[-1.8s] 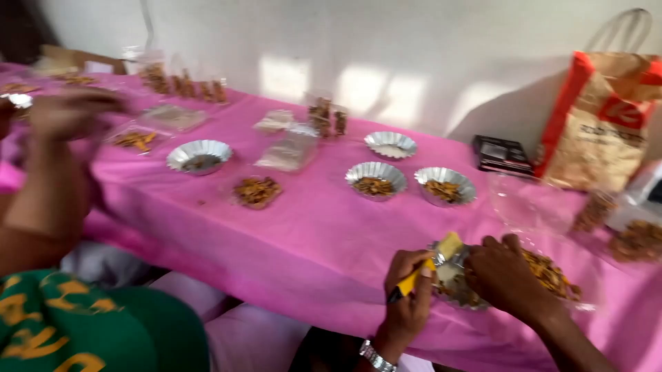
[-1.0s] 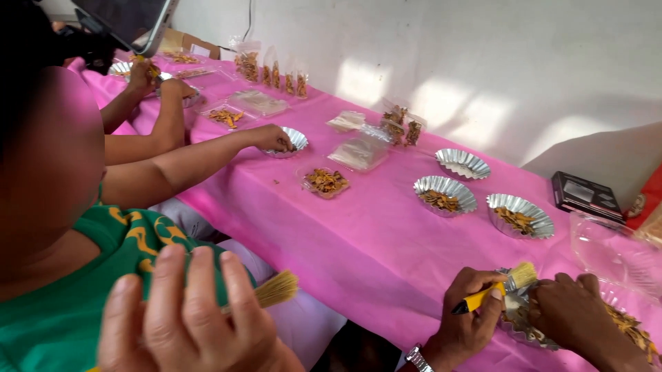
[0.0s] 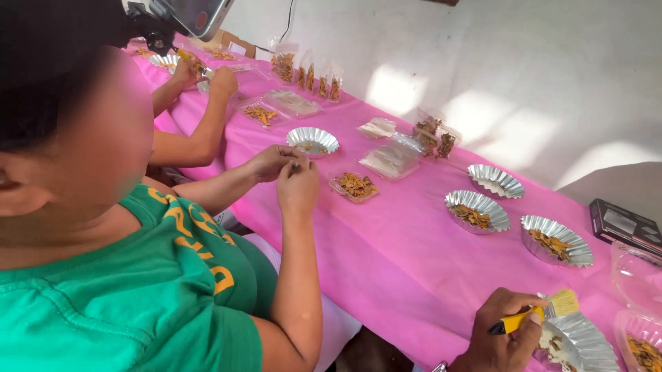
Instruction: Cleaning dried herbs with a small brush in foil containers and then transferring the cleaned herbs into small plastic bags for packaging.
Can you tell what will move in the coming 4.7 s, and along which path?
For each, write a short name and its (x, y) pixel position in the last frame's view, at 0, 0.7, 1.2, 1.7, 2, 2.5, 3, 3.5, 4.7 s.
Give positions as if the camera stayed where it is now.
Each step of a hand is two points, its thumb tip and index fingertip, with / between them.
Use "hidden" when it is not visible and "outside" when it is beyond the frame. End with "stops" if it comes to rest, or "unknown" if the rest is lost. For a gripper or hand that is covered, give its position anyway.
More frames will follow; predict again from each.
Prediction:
yellow-handled paintbrush: (533, 314) (507, 316) (549, 347) (540, 338) (540, 339) (536, 336) (535, 335) (533, 338) (524, 325)
fluted foil tin: (572, 343) (572, 343) (572, 343) (572, 343) (572, 343) (572, 343) (572, 343) (572, 343) (557, 351)
left hand: (536, 314)/(543, 302) (510, 314)/(520, 304) (554, 347)/(566, 335) (544, 339)/(556, 328) (543, 340)/(554, 325) (538, 337)/(548, 321) (538, 336)/(547, 321) (539, 339)/(547, 326) (524, 329)/(531, 308)
right hand: (293, 163)/(295, 158) (573, 306)/(572, 306) (609, 319)/(607, 321) outside outside (556, 363)/(570, 356) (558, 349)/(574, 368) (593, 334)/(595, 327) (601, 371)/(601, 338)

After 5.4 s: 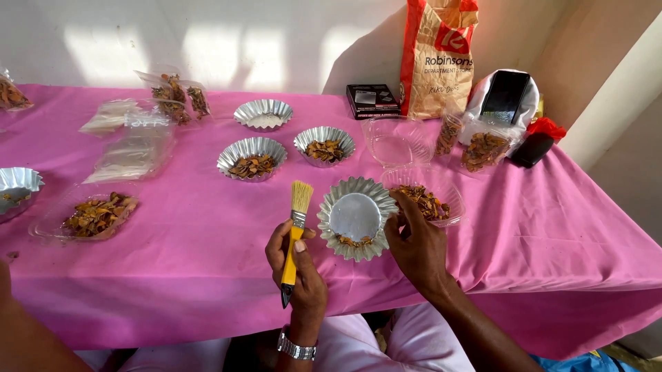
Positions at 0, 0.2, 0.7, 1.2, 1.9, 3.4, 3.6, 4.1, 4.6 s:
yellow-handled paintbrush: (294, 242) (296, 241) (321, 241) (348, 216) (362, 220) (336, 215) stops
fluted foil tin: (357, 218) (349, 217) (342, 213) stops
left hand: (298, 245)/(290, 225) (296, 244)/(287, 224) (296, 247)/(295, 225) (312, 214)/(315, 215) (277, 217)/(261, 216) (164, 157)/(132, 143) (152, 172)/(130, 166) (120, 141)/(120, 134) (212, 116)/(227, 104)
right hand: (395, 220)/(393, 194) (386, 216)/(384, 194) (395, 245)/(394, 227) (405, 255)/(402, 239) (402, 254)/(398, 240) (398, 256)/(397, 242) (399, 255)/(397, 243) (399, 255)/(399, 244) (357, 242)/(362, 199)

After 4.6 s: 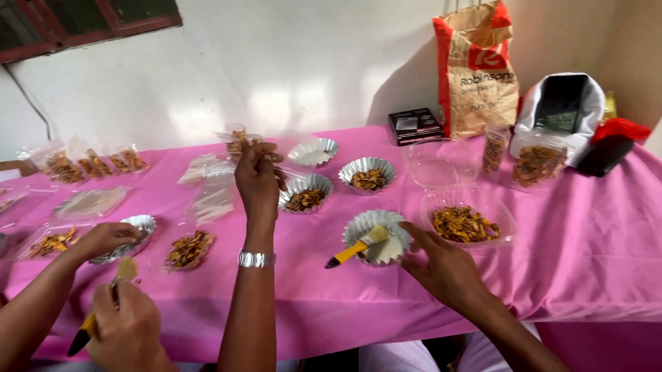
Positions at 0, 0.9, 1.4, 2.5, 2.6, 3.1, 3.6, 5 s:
fluted foil tin: (376, 238) (345, 226) stops
small clear plastic bag: (292, 163) (416, 247) (426, 255) (437, 274) (433, 282) (466, 289) (480, 311) (437, 254)
left hand: (265, 161)/(276, 150) (386, 248)/(389, 232) (410, 245)/(412, 230) (425, 265)/(448, 256) (433, 273)/(457, 267) (437, 268)/(433, 274) (447, 286)/(445, 285) (410, 244)/(405, 243)
right hand: (400, 263)/(402, 221) (452, 237)/(446, 229) (450, 252)/(453, 233) (447, 274)/(444, 272) (446, 280)/(443, 272) (452, 274)/(449, 276) (453, 286)/(450, 283) (493, 272)/(477, 256)

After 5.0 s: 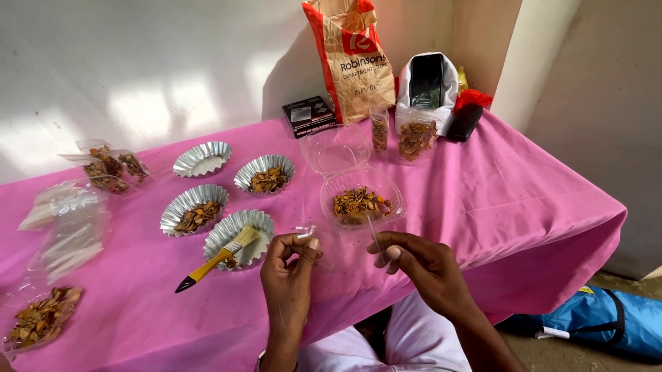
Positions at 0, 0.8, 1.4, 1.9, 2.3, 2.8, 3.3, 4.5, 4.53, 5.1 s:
left hand: (314, 242)/(310, 241) (363, 259)/(358, 264) (360, 266)/(352, 273) (354, 265)/(349, 277) (352, 267)/(348, 277) stops
right hand: (391, 252)/(377, 238) (371, 264)/(366, 252) (363, 272)/(357, 269) (357, 274)/(353, 271) (355, 275)/(350, 273) (357, 276)/(354, 277) (356, 278)/(350, 276) (356, 279)/(351, 277) stops

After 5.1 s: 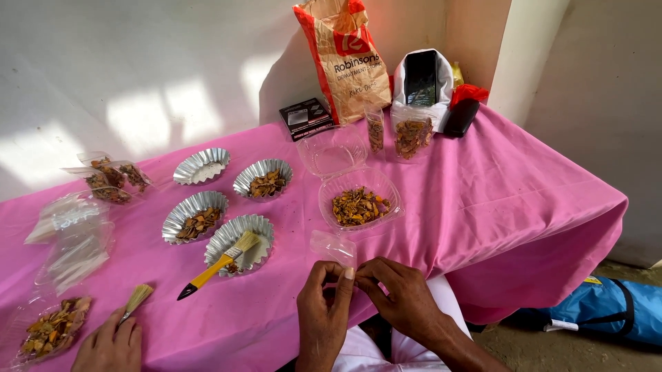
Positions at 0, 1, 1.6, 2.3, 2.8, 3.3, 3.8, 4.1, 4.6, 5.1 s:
small clear plastic bag: (334, 250) (338, 251) (328, 252) (324, 255) (332, 256) (361, 232) (347, 244) (350, 252) (345, 247) (359, 252)
left hand: (350, 271)/(349, 279) (342, 276)/(345, 286) (347, 284)/(348, 290) (350, 269)/(353, 280) (355, 274)/(351, 287) (317, 238)/(297, 218) (308, 230)/(307, 236) (313, 232)/(314, 240) (345, 256)/(297, 207) (353, 272)/(342, 225)
right hand: (358, 279)/(356, 281) (348, 292)/(342, 277) (362, 284)/(349, 270) (358, 268)/(352, 263) (361, 263)/(349, 257) (358, 239)/(348, 214) (354, 241)/(348, 224) (360, 251)/(358, 245) (354, 249)/(362, 251) (345, 259)/(363, 254)

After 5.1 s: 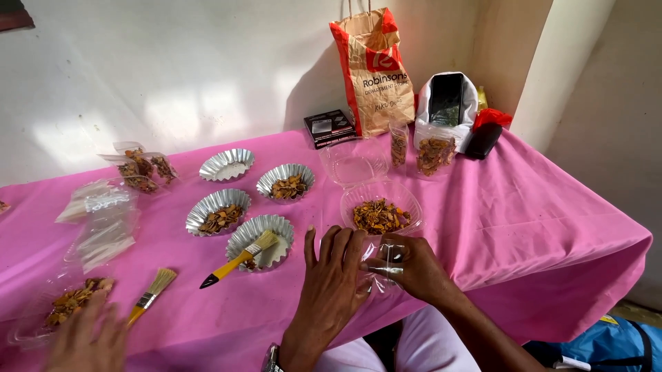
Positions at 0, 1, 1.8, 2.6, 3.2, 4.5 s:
small clear plastic bag: (376, 262) (378, 268) (375, 263) (371, 237) (368, 240) (390, 270)
left hand: (370, 281)/(363, 234) (363, 281)/(357, 247) (381, 279)/(352, 238) (355, 233)/(337, 210) (348, 217)/(335, 224) (388, 300)/(391, 264)
right hand: (362, 268)/(381, 265) (377, 270)/(382, 262) (398, 273)/(382, 260) (396, 264)/(372, 235) (388, 273)/(394, 268) (404, 273)/(422, 289)

